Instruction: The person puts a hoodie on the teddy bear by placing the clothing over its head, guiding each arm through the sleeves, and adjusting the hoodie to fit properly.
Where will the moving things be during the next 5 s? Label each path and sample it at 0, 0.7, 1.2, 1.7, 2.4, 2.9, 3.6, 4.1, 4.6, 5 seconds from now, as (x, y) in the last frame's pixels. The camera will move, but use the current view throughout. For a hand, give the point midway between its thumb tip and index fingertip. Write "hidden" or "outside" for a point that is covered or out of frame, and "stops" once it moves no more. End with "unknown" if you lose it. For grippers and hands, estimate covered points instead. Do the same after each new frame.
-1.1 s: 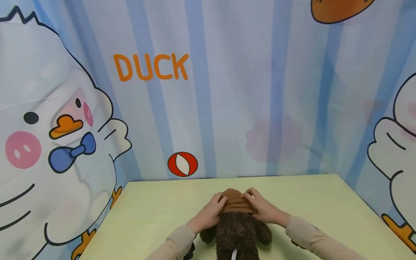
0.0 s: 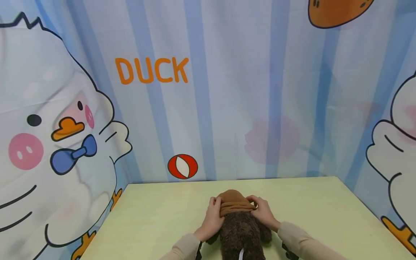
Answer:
dark brown teddy bear: (239, 230) (238, 231) (242, 230) (242, 232) (238, 242) (243, 229) (238, 226) (234, 227) (235, 227) (238, 219)
small light brown hoodie: (235, 203) (235, 204) (238, 203) (236, 207) (235, 215) (236, 204) (234, 201) (234, 201) (232, 200) (232, 196)
left hand: (222, 202) (224, 202) (230, 204) (232, 216) (227, 222) (224, 211) (220, 206) (217, 208) stops
right hand: (244, 200) (242, 203) (245, 199) (241, 213) (239, 219) (251, 210) (249, 211) (245, 215) (246, 213) (248, 205)

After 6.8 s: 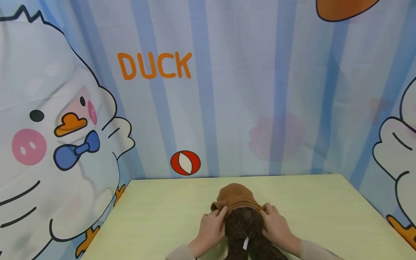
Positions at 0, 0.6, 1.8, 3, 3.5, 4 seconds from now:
dark brown teddy bear: (242, 223) (243, 221) (242, 232) (242, 228) (238, 218) (238, 219)
small light brown hoodie: (237, 198) (236, 195) (240, 206) (238, 204) (231, 198) (231, 198)
left hand: (224, 208) (236, 213) (233, 219) (236, 215) (223, 205) (221, 207)
right hand: (257, 212) (246, 209) (244, 220) (242, 211) (249, 212) (244, 208)

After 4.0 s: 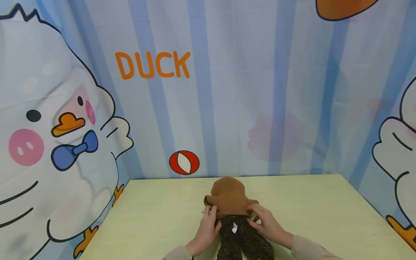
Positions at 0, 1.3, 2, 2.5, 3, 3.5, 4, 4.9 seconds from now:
dark brown teddy bear: (237, 220) (237, 231) (238, 229) (241, 227) (239, 231) (241, 225) (236, 228) (237, 230)
small light brown hoodie: (230, 199) (236, 210) (234, 209) (235, 204) (234, 215) (238, 212) (236, 222) (237, 227)
left hand: (220, 207) (223, 223) (224, 225) (231, 215) (230, 232) (227, 183) (227, 194) (229, 194)
right hand: (242, 209) (247, 222) (248, 222) (245, 216) (247, 229) (237, 183) (231, 192) (230, 195)

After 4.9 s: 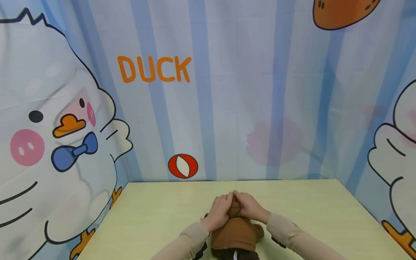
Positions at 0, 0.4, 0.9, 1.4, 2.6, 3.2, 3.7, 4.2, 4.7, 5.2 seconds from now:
dark brown teddy bear: (235, 233) (235, 233) (234, 228) (233, 230) (233, 231) (236, 228) (238, 225) (237, 226) (240, 224) (239, 221)
small light brown hoodie: (235, 230) (234, 230) (234, 228) (233, 230) (233, 230) (236, 223) (238, 220) (235, 222) (238, 216) (237, 212)
left hand: (227, 197) (226, 203) (226, 203) (226, 207) (221, 205) (217, 202) (222, 198) (225, 207) (225, 215) (232, 213)
right hand: (229, 198) (233, 201) (238, 202) (238, 207) (235, 203) (242, 202) (248, 200) (244, 206) (242, 216) (244, 212)

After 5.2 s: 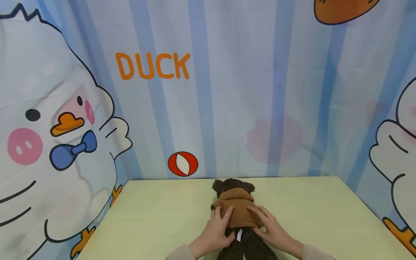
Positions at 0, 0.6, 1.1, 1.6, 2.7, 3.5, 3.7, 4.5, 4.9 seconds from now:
dark brown teddy bear: (239, 219) (239, 222) (238, 217) (238, 216) (239, 220) (240, 217) (239, 217) (230, 217) (224, 216)
small light brown hoodie: (237, 209) (237, 211) (235, 207) (238, 206) (238, 213) (238, 209) (238, 208) (227, 204) (222, 204)
left hand: (232, 211) (230, 216) (229, 220) unknown
right hand: (244, 210) (238, 216) (242, 209) (244, 190) (241, 192) (253, 199) (247, 201) (234, 199) (234, 210)

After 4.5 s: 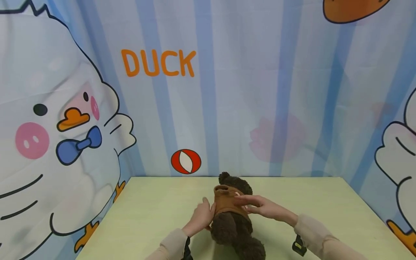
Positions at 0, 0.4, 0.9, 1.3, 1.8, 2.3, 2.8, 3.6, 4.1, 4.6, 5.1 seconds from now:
dark brown teddy bear: (233, 215) (226, 215) (236, 214) (240, 213) stops
small light brown hoodie: (229, 202) (225, 203) (233, 202) (236, 202) (239, 205) stops
left hand: (212, 195) (220, 203) (228, 205) (231, 206) (231, 214) (233, 212) (231, 215) (233, 198) (236, 203) (238, 208) (238, 208)
right hand: (237, 197) (237, 209) (241, 200) (249, 199) (258, 201) (255, 208) (256, 210) (254, 199) (252, 202) unknown

